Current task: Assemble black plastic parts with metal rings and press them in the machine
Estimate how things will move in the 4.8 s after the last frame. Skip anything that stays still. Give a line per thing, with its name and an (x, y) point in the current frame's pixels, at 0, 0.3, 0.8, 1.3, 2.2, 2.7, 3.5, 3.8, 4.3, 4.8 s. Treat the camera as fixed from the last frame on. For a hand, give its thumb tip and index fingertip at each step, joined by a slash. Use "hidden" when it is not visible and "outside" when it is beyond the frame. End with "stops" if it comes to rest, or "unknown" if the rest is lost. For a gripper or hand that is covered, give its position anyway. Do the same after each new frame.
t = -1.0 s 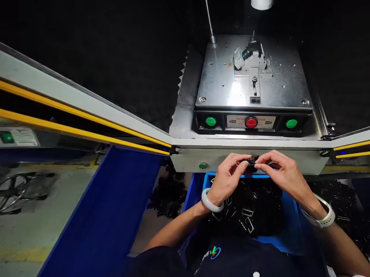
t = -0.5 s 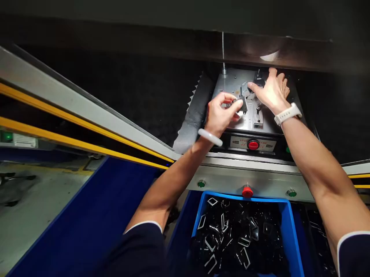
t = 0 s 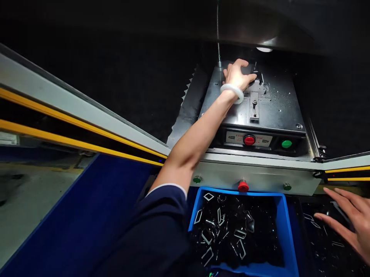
black plastic buckle with metal ring: (247, 85) (253, 79) (253, 79) (253, 79) (253, 79) (253, 79) hidden hidden hidden hidden
black plastic buckle with metal ring: hidden hidden hidden hidden (244, 203) (236, 150) (252, 80) stops
right hand: (316, 208)/(323, 178) (289, 191)/(291, 187) (286, 188)/(287, 187) (256, 211)/(257, 212) (260, 218)/(250, 211) (258, 129)/(250, 125) (311, 216)/(310, 192) (287, 188)/(291, 187) (276, 201)/(278, 198) (264, 218)/(264, 218)

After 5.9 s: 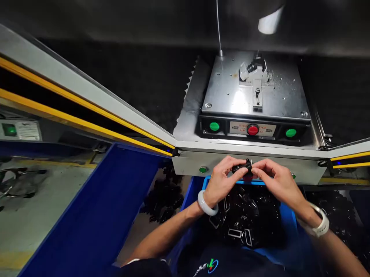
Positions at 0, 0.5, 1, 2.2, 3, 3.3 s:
black plastic buckle with metal ring: (256, 65) (261, 53) hidden hidden hidden hidden
black plastic buckle with metal ring: (245, 166) (241, 65) (254, 68) stops
left hand: (246, 169)/(247, 163) (238, 50)/(237, 65) (228, 105)/(227, 101) (247, 228)/(248, 213) (239, 206)/(242, 193) (241, 203)/(248, 195)
right hand: (253, 166)/(253, 170) (260, 47)/(263, 64) (305, 188)/(302, 178) unknown

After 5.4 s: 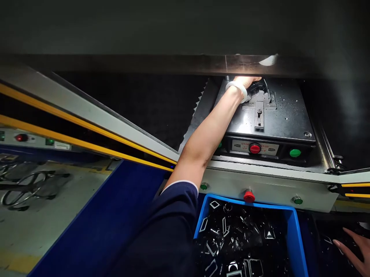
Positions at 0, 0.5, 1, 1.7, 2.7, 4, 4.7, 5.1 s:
black plastic buckle with metal ring: hidden hidden hidden (221, 211) (244, 209) (256, 90) stops

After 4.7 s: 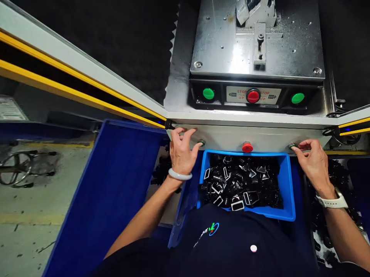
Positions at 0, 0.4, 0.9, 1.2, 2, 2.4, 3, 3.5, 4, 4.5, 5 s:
black plastic buckle with metal ring: (254, 3) (254, 3) (254, 3) (254, 3) (254, 3) outside hidden hidden hidden hidden hidden
black plastic buckle with metal ring: hidden hidden (240, 163) (244, 161) (239, 124) outside outside outside outside stops
left hand: (202, 140)/(197, 131) (245, 166)/(244, 161) (238, 174)/(227, 168) (242, 172)/(231, 162) (243, 122)/(242, 121) outside/(223, 5) outside outside (204, 143)/(203, 133) (244, 164)/(248, 160) (253, 175)/(252, 165)
right hand: (293, 146)/(300, 146) (259, 169)/(265, 169) (267, 167)/(265, 167) (275, 163)/(272, 163) (255, 106)/(253, 109) outside (310, 160)/(312, 148) (298, 151)/(295, 149) (292, 148)/(295, 146) (267, 168)/(268, 168) (265, 173)/(266, 172)

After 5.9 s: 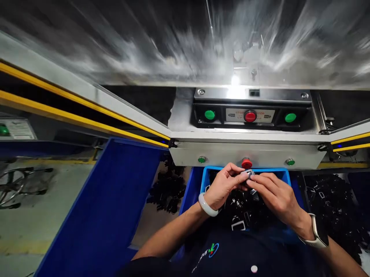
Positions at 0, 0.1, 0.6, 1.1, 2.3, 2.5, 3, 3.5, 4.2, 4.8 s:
black plastic buckle with metal ring: (249, 44) (249, 44) (252, 28) hidden hidden hidden hidden hidden hidden hidden
black plastic buckle with metal ring: (246, 177) (245, 166) (223, 53) (251, 42) stops
black plastic buckle with metal ring: hidden hidden hidden hidden hidden hidden (227, 177) (233, 174) (240, 166) (229, 56)
left hand: (250, 173)/(242, 173) (246, 163)/(239, 162) (222, 42)/(219, 48) unknown
right hand: (258, 188)/(246, 182) (259, 178)/(245, 173) (244, 22)/(262, 28) (315, 182)/(314, 164) (291, 164)/(292, 162) (267, 178)/(263, 175) (265, 179)/(263, 179) (264, 182)/(261, 176) (249, 170)/(250, 172) (246, 21)/(266, 30)

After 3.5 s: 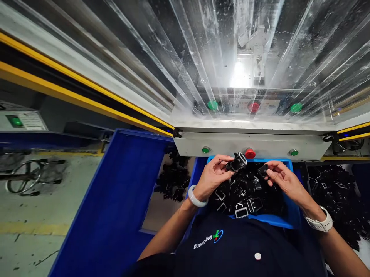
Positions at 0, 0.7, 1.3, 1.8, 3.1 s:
black plastic buckle with metal ring: (237, 162) (244, 155) (234, 38) (260, 16) hidden
left hand: (237, 172)/(232, 161) (244, 165)/(241, 154) (229, 28)/(228, 37) unknown
right hand: (267, 170)/(264, 166) (253, 158)/(254, 161) outside/(273, 9) (325, 170)/(332, 146) (264, 177)/(264, 173)

